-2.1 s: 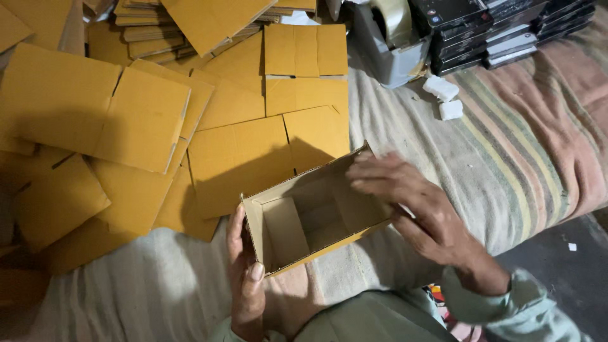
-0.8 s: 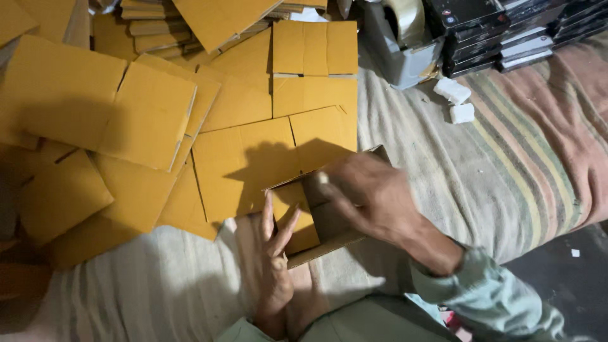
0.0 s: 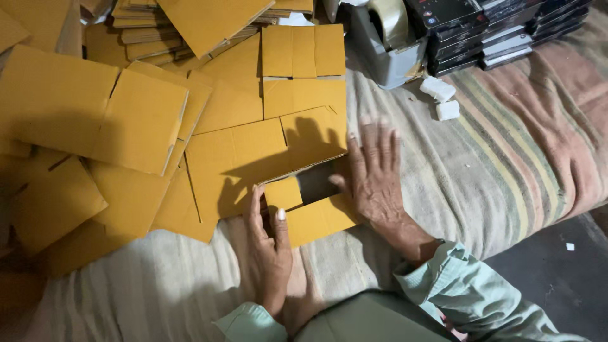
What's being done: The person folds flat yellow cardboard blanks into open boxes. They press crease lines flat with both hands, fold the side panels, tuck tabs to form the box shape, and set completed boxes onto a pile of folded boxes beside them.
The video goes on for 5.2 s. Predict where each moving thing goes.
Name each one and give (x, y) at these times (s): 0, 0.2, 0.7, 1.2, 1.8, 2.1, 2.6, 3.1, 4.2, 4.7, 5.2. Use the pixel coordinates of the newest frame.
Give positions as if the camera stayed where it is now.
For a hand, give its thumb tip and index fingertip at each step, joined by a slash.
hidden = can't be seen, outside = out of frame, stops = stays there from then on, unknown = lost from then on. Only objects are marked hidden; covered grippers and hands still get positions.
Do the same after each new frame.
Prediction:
small yellow cardboard box: (312, 199) (312, 200) (319, 201) (316, 198) (315, 203) (316, 226) (314, 224) (314, 234) (325, 230) (316, 226) (315, 220)
left hand: (279, 213)/(259, 189) (268, 225)/(245, 195) (258, 246)/(228, 204) (305, 203)/(306, 172) (299, 188)/(288, 181) (295, 200)/(285, 209) (314, 202)/(304, 200) (288, 208)/(282, 215) (312, 250)/(292, 216) (298, 227)/(287, 199) (300, 223)/(289, 194)
right hand: (332, 175)/(353, 133) (311, 211)/(322, 161) (275, 208)/(280, 162) (270, 214)/(265, 179) (303, 180)/(318, 169) (302, 206)/(313, 202) (319, 190)/(335, 174) (307, 202)/(305, 188) (319, 245)/(317, 203) (338, 217)/(344, 178) (339, 211)/(327, 175)

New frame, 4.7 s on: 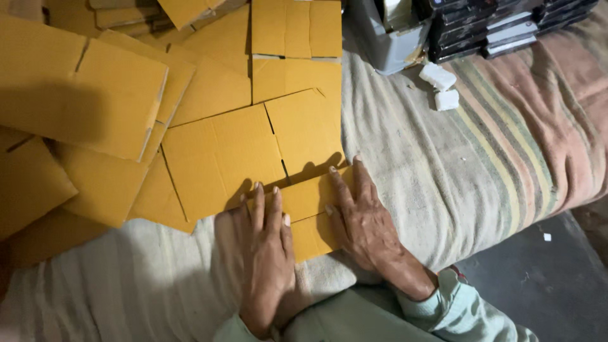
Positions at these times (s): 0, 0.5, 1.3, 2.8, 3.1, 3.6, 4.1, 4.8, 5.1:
left hand: (287, 217)/(276, 187) (289, 213)/(278, 182) (290, 202)/(278, 204) (317, 267)/(291, 209) (300, 271)/(262, 220) (297, 272)/(268, 223) (286, 226)/(260, 199) (293, 214)/(274, 193) (293, 217)/(275, 193)
right hand: (329, 208)/(336, 167) (330, 201)/(318, 164) (292, 200)/(301, 181) (317, 247)/(300, 208) (348, 240)/(345, 186) (357, 234)/(344, 192) (322, 211)/(336, 166) (322, 199)/(322, 169) (323, 200)/(322, 168)

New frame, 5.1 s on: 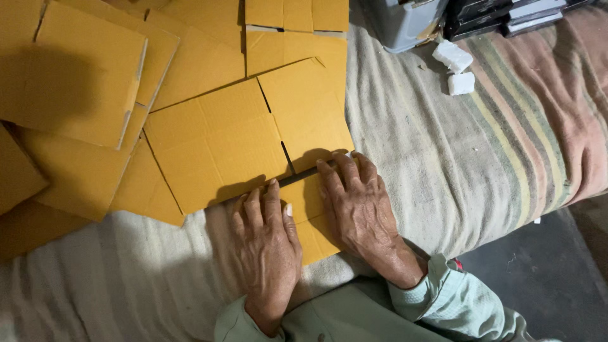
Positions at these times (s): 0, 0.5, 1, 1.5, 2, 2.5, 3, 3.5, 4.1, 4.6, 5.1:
small yellow cardboard box: (308, 219) (306, 218) (306, 218) (306, 218) (306, 219) (306, 219) (306, 218) (305, 214) (305, 212) (349, 170) hidden
flat yellow cardboard blank: (248, 136) (248, 136) (248, 136) (248, 136) (248, 136) (248, 136) (248, 136) (248, 136) (248, 136) (248, 136) (263, 136)
left hand: (292, 209)/(272, 183) (292, 206)/(270, 183) (289, 206)/(270, 181) (291, 208)/(270, 184) (289, 209)/(269, 182) (288, 208)/(270, 181) (292, 208)/(269, 183) (296, 206)/(270, 179) (281, 202)/(256, 180) (223, 221)/(214, 199) (197, 175)/(224, 170)
right hand: (324, 191)/(323, 157) (314, 201)/(326, 161) (319, 190)/(321, 156) (312, 199)/(323, 158) (317, 194)/(323, 157) (321, 191)/(322, 155) (320, 194)/(322, 157) (312, 200)/(329, 154) (333, 184)/(352, 145) (398, 164)/(393, 148) (243, 312)/(220, 249)

